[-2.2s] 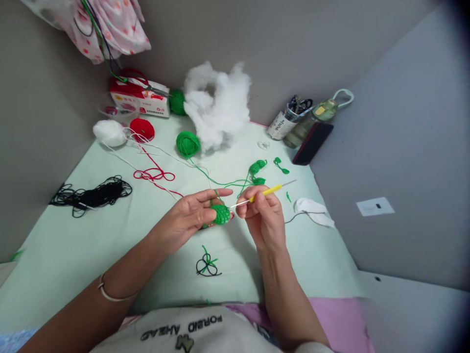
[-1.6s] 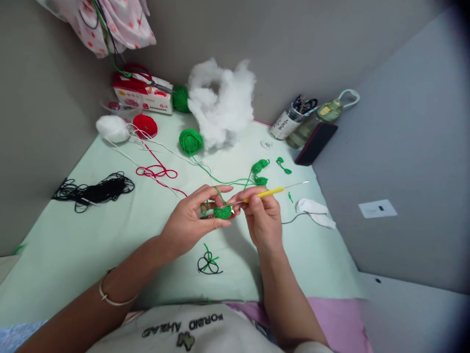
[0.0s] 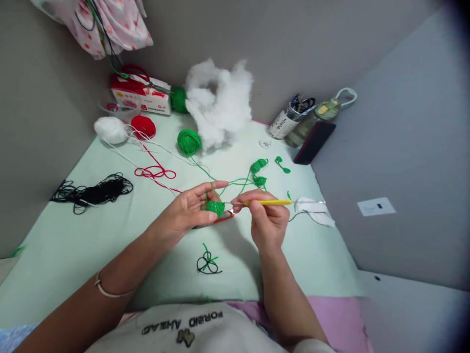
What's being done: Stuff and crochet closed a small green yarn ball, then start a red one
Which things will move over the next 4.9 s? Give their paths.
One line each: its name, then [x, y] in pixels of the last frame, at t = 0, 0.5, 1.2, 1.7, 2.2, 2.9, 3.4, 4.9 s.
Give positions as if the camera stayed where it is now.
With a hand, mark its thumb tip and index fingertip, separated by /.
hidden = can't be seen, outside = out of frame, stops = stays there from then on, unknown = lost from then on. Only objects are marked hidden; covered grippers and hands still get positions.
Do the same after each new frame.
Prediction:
yellow-handled crochet hook: [270, 202] [264, 198] [263, 202] [266, 195] [266, 199] [239, 243] [264, 217] [262, 200]
left hand: [221, 215]/[228, 184] [218, 206]/[236, 195] [230, 218]/[229, 191] [227, 215]/[229, 191] [226, 217]/[229, 192] [218, 194]/[228, 188] [219, 203]/[225, 182] [229, 214]/[229, 187]
right hand: [251, 200]/[241, 200] [249, 199]/[240, 200] [242, 200]/[231, 202] [247, 199]/[234, 204] [247, 201]/[234, 204] [228, 213]/[218, 209] [237, 206]/[230, 203] [241, 200]/[231, 200]

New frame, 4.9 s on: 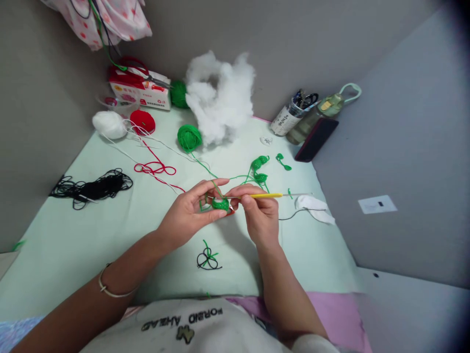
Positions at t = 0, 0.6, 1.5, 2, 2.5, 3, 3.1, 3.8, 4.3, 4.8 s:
yellow-handled crochet hook: [263, 196] [267, 193] [243, 242] [268, 203] [261, 191] [266, 189] [263, 191] [262, 190] [263, 194] [260, 204]
small green crocheted ball: [221, 204] [219, 206] [223, 199] [214, 204] [209, 206] [215, 204] [216, 203] [217, 206] [216, 207] [217, 200]
left hand: [230, 211]/[230, 183] [226, 211]/[229, 185] [222, 198]/[229, 185] [216, 203]/[227, 183] [212, 208]/[226, 190] [213, 200]/[232, 192] [217, 204]/[229, 187] [225, 214]/[229, 186] [225, 215]/[228, 188] [226, 207]/[224, 183]
right hand: [242, 196]/[231, 196] [246, 197]/[235, 202] [229, 210]/[217, 206] [244, 200]/[235, 199] [247, 190]/[239, 197] [253, 189]/[245, 196] [249, 190]/[241, 194] [248, 192]/[236, 196] [243, 199]/[232, 202] [236, 202]/[226, 205]

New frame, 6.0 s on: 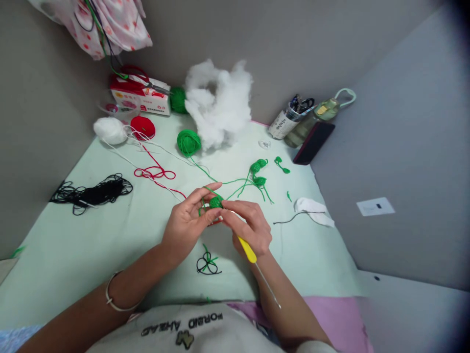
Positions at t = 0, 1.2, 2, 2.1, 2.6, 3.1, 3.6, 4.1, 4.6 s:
yellow-handled crochet hook: [248, 248] [264, 204] [266, 200] [264, 197] [266, 201] [263, 209] [257, 232] [266, 210] [238, 241]
right hand: [224, 218]/[217, 212] [243, 205]/[236, 205] [248, 201]/[239, 204] [250, 199]/[242, 201] [246, 204]/[238, 204] [239, 208]/[231, 208] [232, 214]/[220, 213] [241, 207]/[232, 206] [226, 214]/[213, 209]

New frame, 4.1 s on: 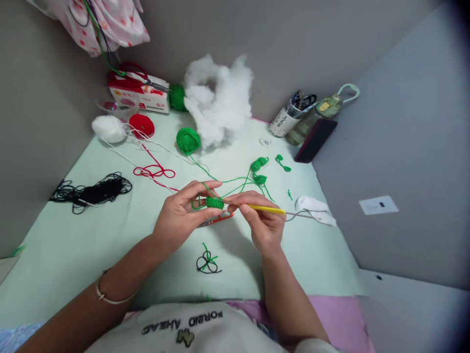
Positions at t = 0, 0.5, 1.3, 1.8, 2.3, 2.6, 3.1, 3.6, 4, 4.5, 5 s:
yellow-handled crochet hook: [267, 209] [237, 241] [251, 241] [231, 242] [264, 223] [265, 213] [264, 197] [260, 201] [259, 206] [263, 196] [261, 198]
small green crocheted ball: [214, 203] [219, 198] [216, 204] [218, 200] [213, 204] [208, 204] [209, 211] [220, 208] [220, 209] [216, 208] [213, 205]
left hand: [224, 210]/[220, 189] [218, 201]/[220, 182] [218, 199]/[224, 182] [221, 200]/[220, 180] [214, 203]/[220, 179] [212, 208]/[217, 178] [212, 201]/[229, 191] [220, 208]/[230, 187] [222, 212]/[225, 187] [219, 212]/[224, 187] [217, 210]/[222, 188]
right hand: [240, 205]/[232, 205] [226, 213]/[212, 208] [228, 216]/[216, 211] [224, 212]/[209, 207] [235, 211]/[227, 209] [237, 209]/[230, 208] [247, 200]/[240, 201] [241, 200]/[236, 198] [234, 201]/[228, 200] [246, 198]/[236, 200] [242, 199]/[231, 202]

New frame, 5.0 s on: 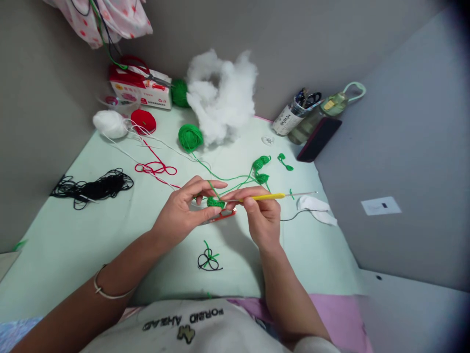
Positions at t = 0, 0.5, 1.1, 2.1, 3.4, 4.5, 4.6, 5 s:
yellow-handled crochet hook: [266, 197] [259, 227] [271, 215] [260, 205] [250, 188] [243, 186] [243, 186] [240, 189]
left hand: [220, 208]/[226, 186] [221, 203]/[218, 179] [220, 202]/[223, 178] [231, 214]/[230, 187] [225, 202]/[232, 189] [220, 202]/[213, 172] [219, 202]/[212, 170] [219, 198]/[214, 175]
right hand: [246, 198]/[235, 200] [231, 211]/[220, 203] [244, 204]/[236, 201] [236, 202]/[227, 199] [242, 190]/[235, 197] [233, 190]/[227, 200] [232, 188]/[226, 198] [226, 193]/[220, 203]

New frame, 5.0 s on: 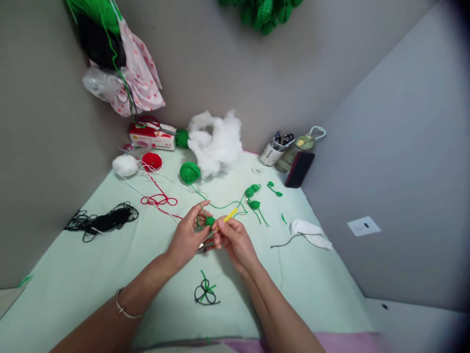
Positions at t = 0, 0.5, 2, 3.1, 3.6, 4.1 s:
yellow-handled crochet hook: [230, 216] [229, 234] [267, 220] [271, 224] [259, 232] [259, 227]
small green crocheted ball: [210, 222] hidden [244, 227] [244, 226] [228, 228] [222, 230]
left hand: [214, 225]/[210, 204] [219, 223]/[212, 204] [207, 204]/[209, 222] [229, 224]/[230, 221] [233, 228]/[222, 203] [220, 224]/[218, 199]
right hand: [218, 220]/[214, 229] [213, 229]/[207, 222] [253, 213]/[243, 216] [252, 214]/[245, 215] [237, 222]/[232, 217] [238, 222]/[232, 218]

